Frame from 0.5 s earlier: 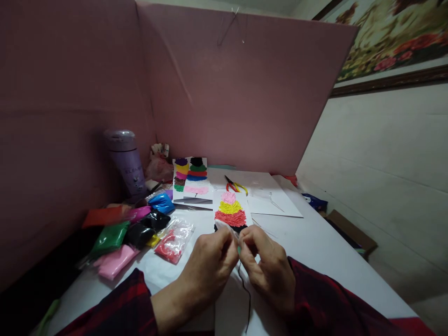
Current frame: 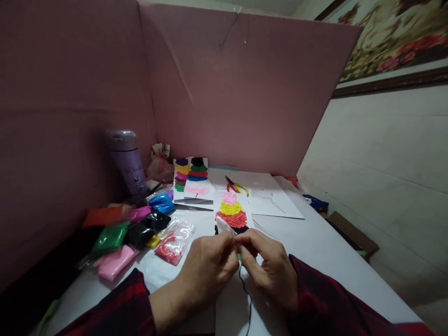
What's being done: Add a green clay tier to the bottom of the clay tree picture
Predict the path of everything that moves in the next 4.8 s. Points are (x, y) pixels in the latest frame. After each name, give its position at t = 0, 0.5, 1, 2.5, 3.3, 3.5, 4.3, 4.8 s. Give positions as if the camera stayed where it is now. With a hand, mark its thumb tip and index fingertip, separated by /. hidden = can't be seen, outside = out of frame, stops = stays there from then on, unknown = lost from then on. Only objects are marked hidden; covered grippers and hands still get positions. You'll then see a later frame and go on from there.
clear plastic bag of white clay: (226, 230) (235, 231) (235, 232) (232, 232) (241, 239) (238, 233) (235, 235) (231, 238)
left hand: (231, 251)/(229, 258) (232, 251)/(227, 261) (237, 246)/(231, 260) (226, 237)/(221, 251) (232, 243)/(233, 257) (231, 228)/(231, 212) (235, 224)/(230, 229) (233, 223)/(232, 232)
right hand: (241, 245)/(234, 249) (248, 247)/(246, 258) (241, 247)/(240, 256) (247, 245)/(236, 245) (248, 242)/(235, 238) (252, 231)/(242, 226) (247, 237)/(238, 231) (242, 239)/(229, 233)

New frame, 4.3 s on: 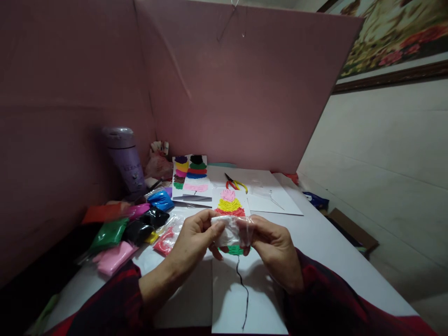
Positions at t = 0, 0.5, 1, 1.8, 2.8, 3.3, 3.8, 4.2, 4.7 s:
clear plastic bag of white clay: (231, 231) (227, 234) (226, 238) (224, 241) (227, 235) (227, 237) stops
left hand: (231, 221)/(227, 225) (229, 219)/(228, 229) (227, 219)/(229, 227) (224, 216)/(226, 222) (235, 230)/(232, 222) (236, 229)/(235, 228) (231, 223)/(233, 229) (231, 223)/(234, 233) (230, 223)/(233, 233)
right hand: (243, 233)/(234, 227) (238, 235)/(225, 229) (234, 242)/(224, 235) (232, 251)/(217, 234) (232, 233)/(222, 227) (234, 235)/(224, 231) (235, 238)/(227, 234) (236, 237)/(226, 231) (237, 234)/(225, 228)

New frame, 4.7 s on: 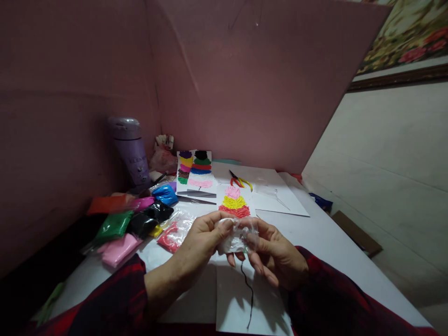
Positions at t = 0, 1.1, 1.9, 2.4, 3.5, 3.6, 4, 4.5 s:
clear plastic bag of white clay: (237, 236) (234, 238) (237, 241) (237, 244) (228, 228) (230, 228) (233, 226) (234, 224)
left hand: (238, 221)/(241, 232) (234, 216)/(237, 225) (248, 234)/(245, 233) (249, 243)/(240, 241) (230, 212)/(227, 217) (230, 212)/(228, 217) (234, 215)/(230, 217) (242, 229)/(236, 219)
right hand: (246, 232)/(231, 226) (240, 238)/(231, 226) (243, 234)/(255, 241) (244, 233)/(247, 240) (239, 249)/(240, 241) (236, 247)/(241, 243) (249, 227)/(251, 238) (240, 235)/(248, 238)

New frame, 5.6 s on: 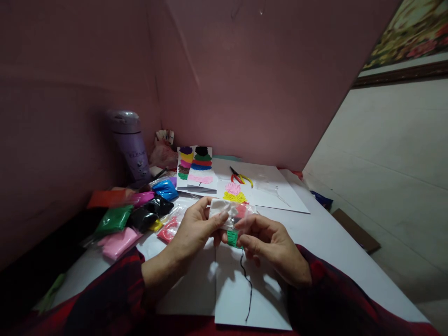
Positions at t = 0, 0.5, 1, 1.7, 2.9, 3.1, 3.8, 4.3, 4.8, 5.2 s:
clear plastic bag of white clay: (230, 216) (235, 212) (237, 206) (247, 222) (239, 236) (239, 234) (244, 226) stops
left hand: (234, 212)/(225, 212) (232, 209)/(224, 202) (243, 223)/(235, 216) (236, 224)/(235, 226) (241, 223)/(242, 223) (241, 224)/(241, 220) (235, 228)/(249, 221) (237, 230)/(249, 226) (232, 238)/(249, 216) (236, 233)/(244, 224)
right hand: (238, 235)/(236, 229) (238, 243)/(228, 226) (235, 242)/(224, 224) (261, 219)/(260, 199) (239, 232)/(237, 236) (240, 228)/(238, 233) (245, 219)/(241, 226) (248, 217)/(241, 228) (250, 216)/(242, 227) (252, 215)/(245, 229)

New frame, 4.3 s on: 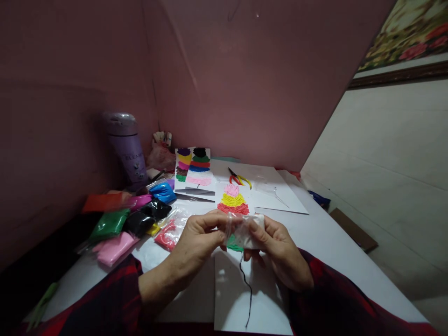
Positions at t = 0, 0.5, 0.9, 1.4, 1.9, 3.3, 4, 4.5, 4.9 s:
left hand: (236, 234)/(248, 229) (232, 241)/(249, 219) (235, 236)/(244, 227) (239, 228)/(233, 229) (242, 228)/(241, 221) (241, 231)/(246, 213) (242, 226)/(244, 220) (247, 232)/(241, 228) (241, 229)/(237, 230)
right hand: (247, 220)/(240, 231) (249, 219)/(241, 230) (251, 218)/(245, 232) (249, 217)/(242, 236) (249, 217)/(241, 227) (252, 216)/(251, 226) stops

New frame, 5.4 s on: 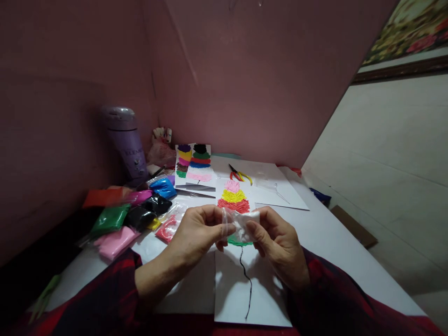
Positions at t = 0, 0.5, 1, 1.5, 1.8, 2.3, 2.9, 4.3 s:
clear plastic bag of white clay: (241, 225) (242, 226) (243, 223) (245, 221) (242, 226) (240, 232) stops
left hand: (243, 226)/(233, 228) (242, 224)/(233, 228) (236, 224)/(231, 225) (232, 221)/(221, 211) (236, 231)/(234, 228) (243, 238)/(234, 237) (244, 238)/(239, 243) (249, 244)/(241, 245)

